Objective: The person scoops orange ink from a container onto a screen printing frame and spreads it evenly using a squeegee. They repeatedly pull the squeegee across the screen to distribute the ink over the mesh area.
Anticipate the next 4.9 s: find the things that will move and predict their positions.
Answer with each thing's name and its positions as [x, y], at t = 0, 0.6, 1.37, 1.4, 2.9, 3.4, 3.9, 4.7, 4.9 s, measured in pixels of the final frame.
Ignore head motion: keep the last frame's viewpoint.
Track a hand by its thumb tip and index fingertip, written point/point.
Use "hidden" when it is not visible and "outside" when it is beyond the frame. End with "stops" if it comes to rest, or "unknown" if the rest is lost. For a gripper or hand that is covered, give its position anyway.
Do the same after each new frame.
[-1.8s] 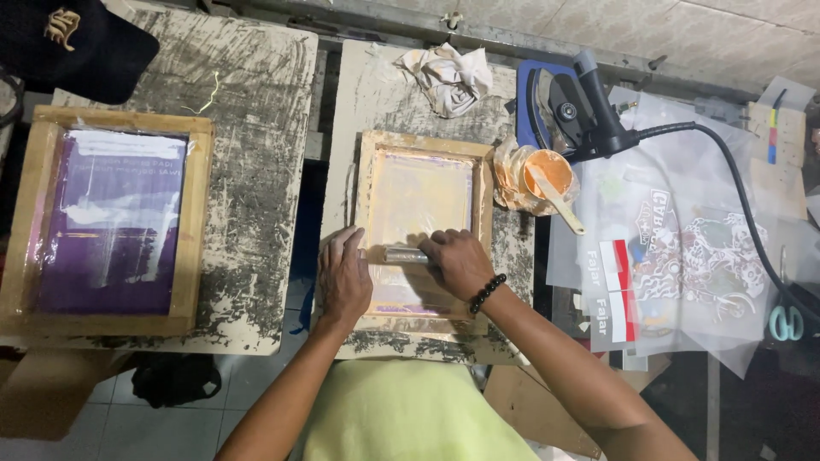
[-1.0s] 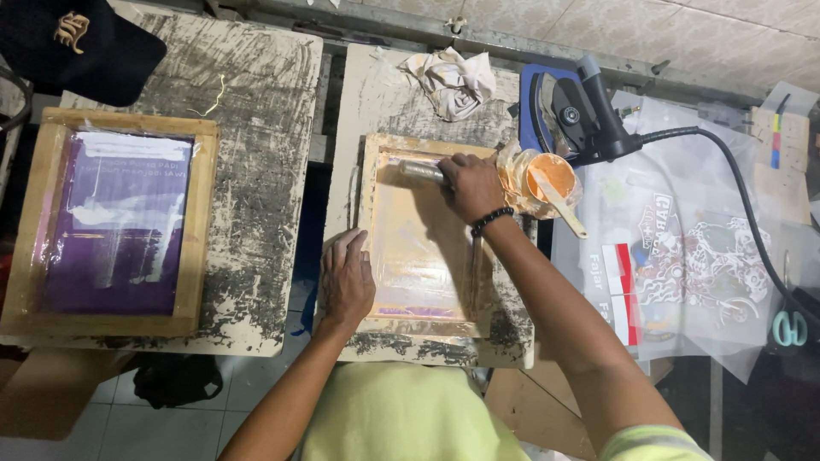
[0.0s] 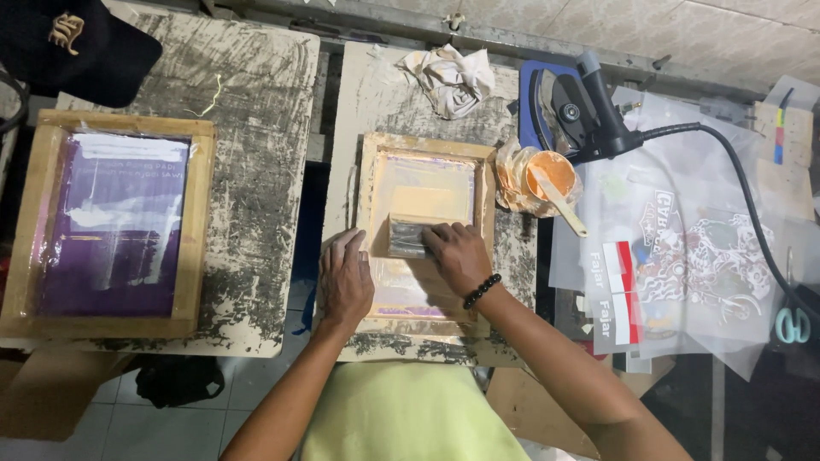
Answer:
squeegee with dark metal handle: [415, 238] [420, 193] [439, 201] [438, 199] [413, 248] [411, 246] [421, 195] [415, 246] [425, 180]
right hand: [430, 242]/[425, 236] [438, 209]/[437, 195] [446, 226]/[457, 209] [446, 224]/[457, 206] [430, 249]/[425, 244] [432, 251]/[426, 246] [440, 210]/[436, 201] [433, 249]/[429, 245] [440, 195]/[440, 188]

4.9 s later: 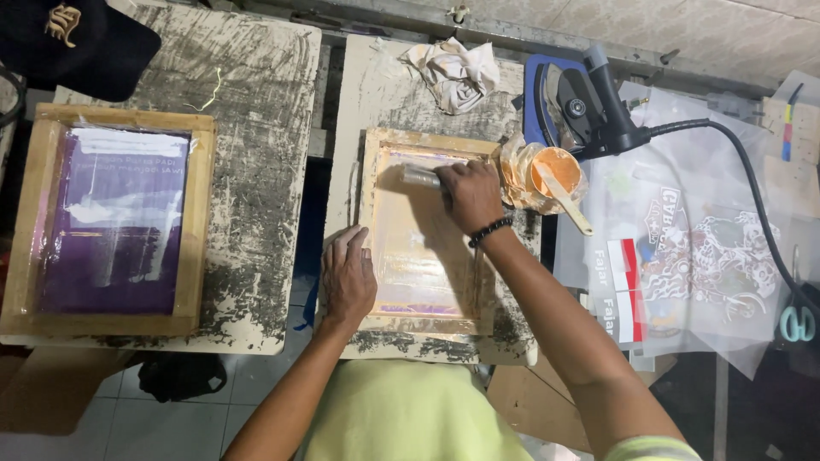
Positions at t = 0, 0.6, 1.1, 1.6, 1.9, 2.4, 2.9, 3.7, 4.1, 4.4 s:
squeegee with dark metal handle: [429, 177] [418, 263] [441, 248] [417, 269] [416, 266] [417, 188] [446, 167] [487, 226] stops
left hand: [362, 248]/[367, 228] [364, 247]/[368, 226] [363, 250]/[368, 229] [359, 251]/[366, 229] [360, 249]/[366, 228] [358, 248]/[366, 227] [360, 249]/[367, 228] [364, 277]/[346, 250] [360, 280]/[340, 255] [365, 295]/[344, 276]
right hand: [444, 193]/[444, 185] [433, 277]/[429, 269] [460, 273]/[456, 253] [428, 280]/[422, 257] [429, 277]/[419, 249] [430, 200]/[423, 176] [464, 192]/[464, 176] [476, 221]/[500, 213] [524, 226]/[528, 227] [491, 312]/[497, 300]

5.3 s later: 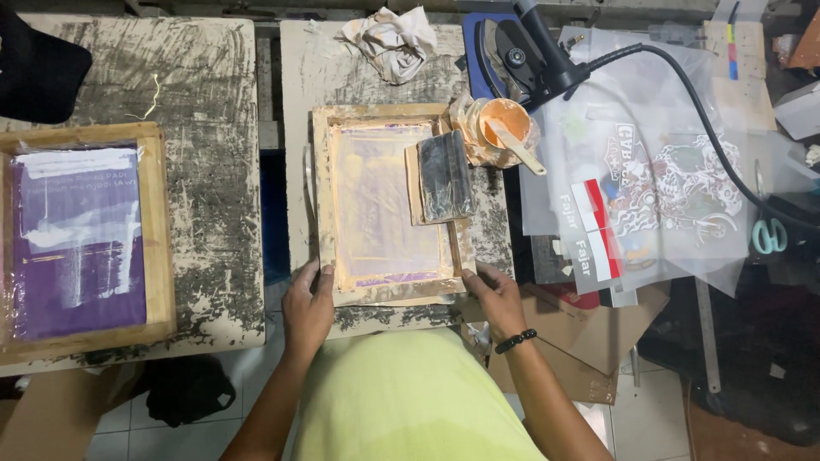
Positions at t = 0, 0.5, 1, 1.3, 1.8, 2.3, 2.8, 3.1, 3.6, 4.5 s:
left hand: [326, 267]/[321, 258] [314, 257]/[317, 247] [320, 264]/[317, 260] [308, 267]/[315, 267] [313, 265]/[312, 264] [307, 268]/[311, 264] [319, 279]/[312, 264] [316, 279]/[309, 267] [322, 282]/[315, 271] [311, 278]/[313, 272]

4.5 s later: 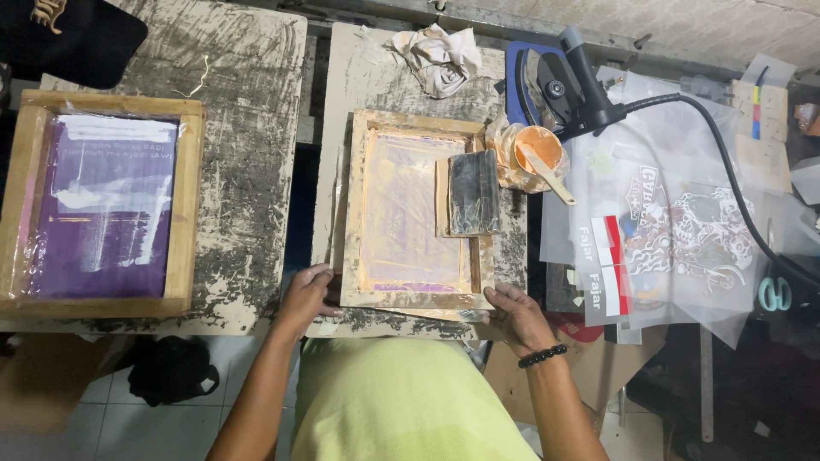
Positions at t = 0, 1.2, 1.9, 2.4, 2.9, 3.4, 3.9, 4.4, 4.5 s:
left hand: [331, 274]/[330, 269] [350, 287]/[334, 261] [343, 292]/[333, 262] [322, 262]/[330, 267] [331, 277]/[327, 266] [335, 272]/[338, 266] [347, 280]/[341, 274] [351, 250]/[337, 267] [315, 218]/[353, 229]
right hand: [486, 291]/[494, 290] [489, 291]/[495, 289] [490, 289]/[498, 289] [488, 291]/[497, 290] [489, 291]/[496, 291] [480, 294]/[487, 292] [469, 299]/[480, 295] [497, 223]/[499, 235] [489, 203]/[498, 213]

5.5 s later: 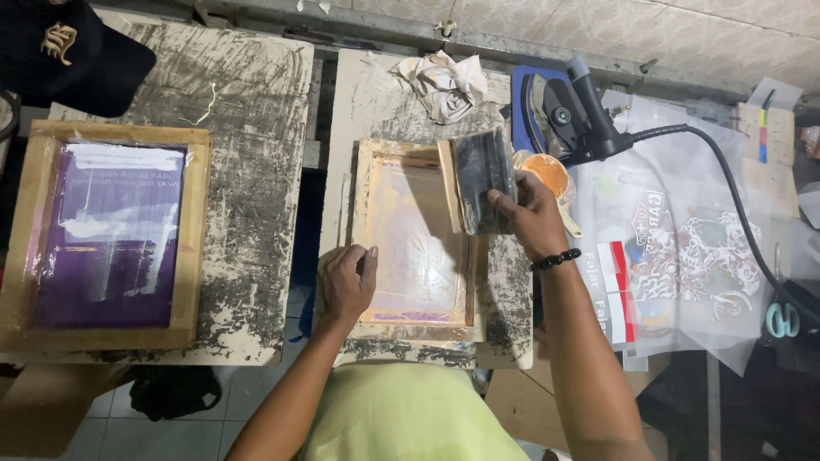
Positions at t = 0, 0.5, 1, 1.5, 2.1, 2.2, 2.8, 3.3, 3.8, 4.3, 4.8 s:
squeegee with dark metal handle: [479, 182] [414, 209] [416, 231] [412, 214] [417, 223] [417, 245] [415, 231] [419, 214] [424, 187] [421, 258] [426, 252]
right hand: [480, 195]/[491, 188] [438, 225]/[430, 216] [443, 244]/[435, 236] [436, 233]/[427, 219] [431, 243]/[424, 231] [436, 256]/[427, 242] [436, 254]/[434, 243] [434, 227]/[428, 215] [445, 201]/[445, 194] [440, 260]/[439, 252] [444, 248]/[442, 244]

